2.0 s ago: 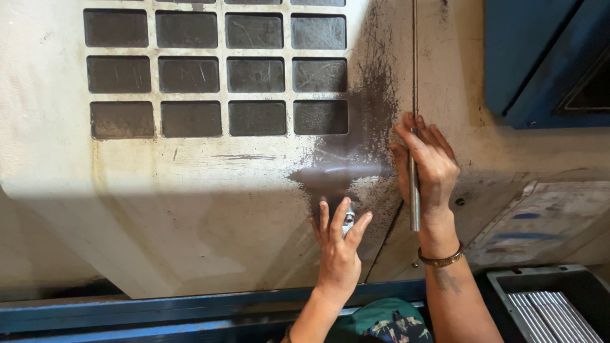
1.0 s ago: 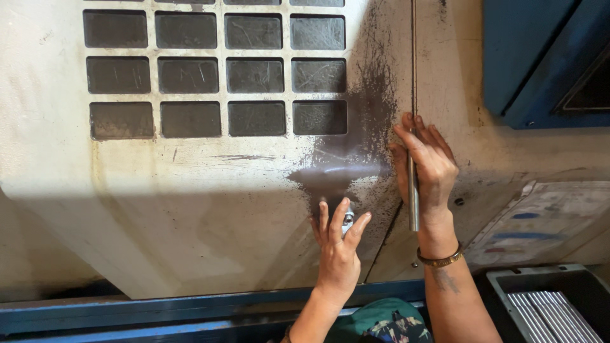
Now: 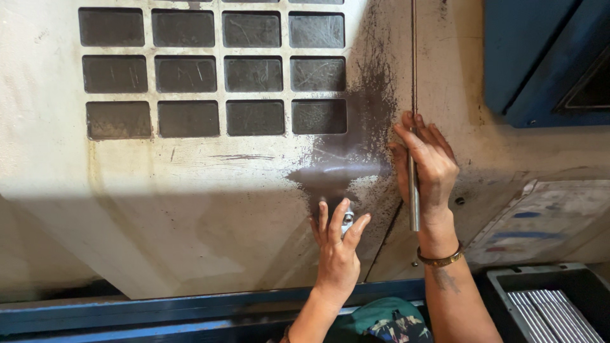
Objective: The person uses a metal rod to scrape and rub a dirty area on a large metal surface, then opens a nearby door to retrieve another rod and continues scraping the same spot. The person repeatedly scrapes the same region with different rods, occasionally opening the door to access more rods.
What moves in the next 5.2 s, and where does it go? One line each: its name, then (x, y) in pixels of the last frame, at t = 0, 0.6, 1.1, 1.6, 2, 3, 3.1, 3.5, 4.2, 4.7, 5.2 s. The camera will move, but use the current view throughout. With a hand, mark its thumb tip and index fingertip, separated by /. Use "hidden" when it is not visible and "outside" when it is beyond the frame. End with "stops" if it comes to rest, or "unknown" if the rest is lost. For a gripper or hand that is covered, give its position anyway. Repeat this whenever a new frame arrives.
left hand: (348, 237)/(369, 219) (358, 234)/(366, 217) (370, 231)/(375, 225) (373, 225)/(375, 222) stops

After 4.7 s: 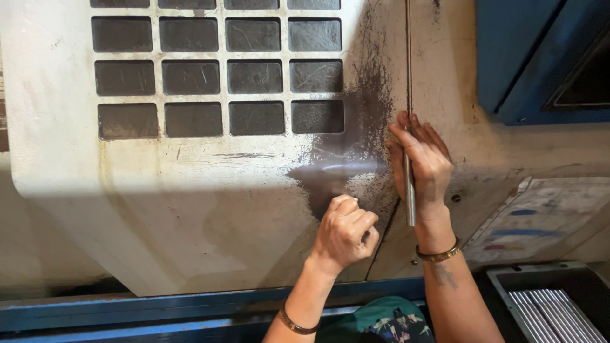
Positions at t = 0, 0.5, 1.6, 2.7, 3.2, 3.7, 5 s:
sliding machine door with grid window: (226, 152) (226, 152) (227, 150) (147, 158) (131, 159) (122, 143) (122, 143)
steel rod: (410, 187) (408, 191) (406, 204) (504, 193) (467, 157) (385, 143) (302, 144)
left hand: (370, 223)/(371, 224) (371, 224)/(371, 224) (368, 224)/(365, 227) (290, 218)/(294, 221) (273, 219)/(281, 218) (267, 217)/(276, 215) (262, 213)/(272, 209)
right hand: (393, 139)/(394, 124) (394, 139)/(395, 126) (396, 141)/(396, 128) (440, 172)/(417, 144) (373, 153)/(363, 152) (337, 136)/(324, 133) (309, 118)/(290, 130)

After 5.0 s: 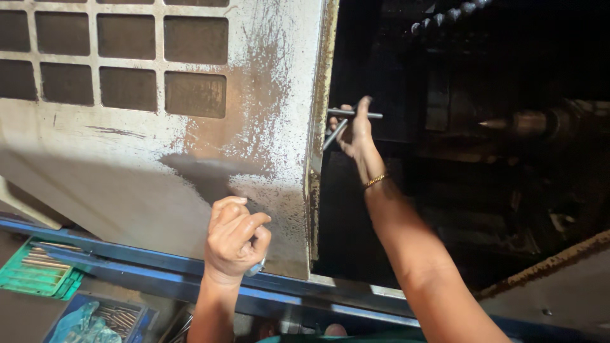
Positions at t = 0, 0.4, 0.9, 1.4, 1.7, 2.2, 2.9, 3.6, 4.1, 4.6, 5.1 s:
sliding machine door with grid window: (98, 126) (98, 126) (98, 126) (98, 126) (98, 126) (98, 126) (91, 134) (175, 131) (182, 140) (190, 138) (237, 146)
steel rod: (335, 135) (345, 113) (335, 112) (336, 114) (337, 114) (336, 117) (342, 125) (342, 125) hidden hidden hidden
shiny machined steel rod: (355, 113) (368, 121) (330, 128) (330, 134) (329, 134) (326, 132) (345, 161) hidden outside outside (477, 341)
left hand: (258, 220)/(266, 218) (258, 220)/(267, 219) (259, 218)/(267, 219) (260, 218)/(268, 217) (259, 217)/(267, 219) (260, 220)/(267, 222) (251, 223)/(258, 227) (218, 217)/(228, 217) (259, 235)/(269, 233) (358, 245)/(367, 247) (417, 271)/(421, 272)
right hand: (367, 98)/(344, 111) (350, 113)/(363, 111) (314, 130)/(352, 106) (312, 129)/(352, 105) (312, 131)/(350, 106) (314, 133)/(349, 105) (330, 165)/(346, 143) outside outside outside (494, 330)/(482, 294)

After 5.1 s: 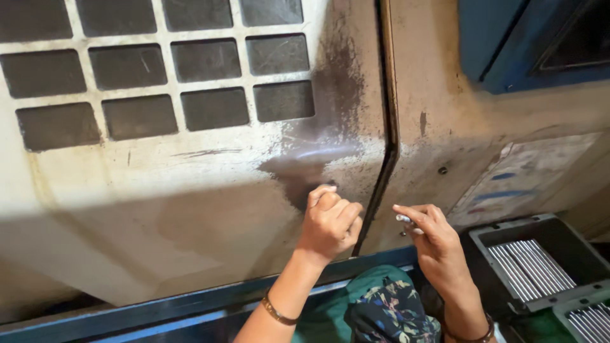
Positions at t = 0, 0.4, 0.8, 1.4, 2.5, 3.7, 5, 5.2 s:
sliding machine door with grid window: (186, 151) (198, 140) (199, 146) stops
shiny machined steel rod: (406, 221) (395, 229) (353, 270) (323, 308) (313, 286) (322, 296) (488, 237) (504, 236)
left hand: (356, 212)/(359, 210) (358, 213)/(361, 209) (329, 281)/(326, 259) (324, 311)/(316, 298) (316, 296)/(305, 278) (318, 293)/(314, 287) (434, 285)/(448, 254) (432, 287)/(446, 260)
right hand: (410, 230)/(398, 209) (395, 239)/(388, 212) (355, 276)/(343, 259) (315, 313)/(308, 302) (314, 293)/(306, 284) (314, 295)/(308, 291) (488, 244)/(488, 229) (509, 246)/(507, 240)

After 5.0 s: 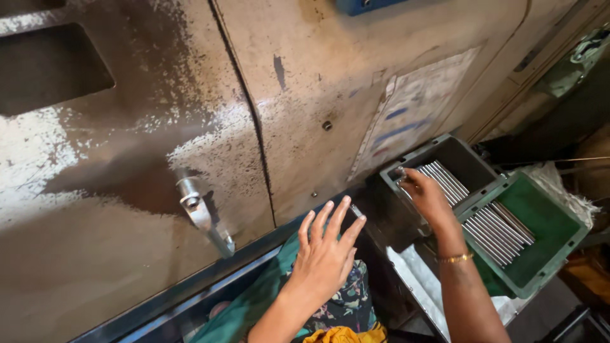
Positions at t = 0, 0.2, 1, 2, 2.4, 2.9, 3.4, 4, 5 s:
shiny machined steel rod: (402, 178) (418, 171) (421, 187) hidden hidden hidden hidden hidden hidden
dark floral cloth: (341, 300) (341, 300) (341, 300) (341, 300) (327, 287) (314, 252) (325, 271) (307, 289) (307, 289)
dull steel rod: hidden hidden (435, 254) (435, 254) (435, 254) (435, 254) (435, 254) (450, 259) (367, 267)
left hand: (353, 251)/(361, 217) (352, 253)/(360, 223) (354, 257)/(362, 233) (349, 268)/(358, 243) (317, 277)/(323, 267) (321, 264)/(323, 245) (318, 275)/(315, 253) (397, 296)/(415, 270) (337, 284)/(345, 253)
right hand: (403, 185)/(401, 171) (422, 180)/(420, 174) (421, 188)/(420, 183) (442, 167)/(435, 160) (378, 193)/(369, 180) (334, 220)/(309, 232) (313, 253)/(313, 249) (413, 251)/(413, 240) (367, 243)/(361, 225)

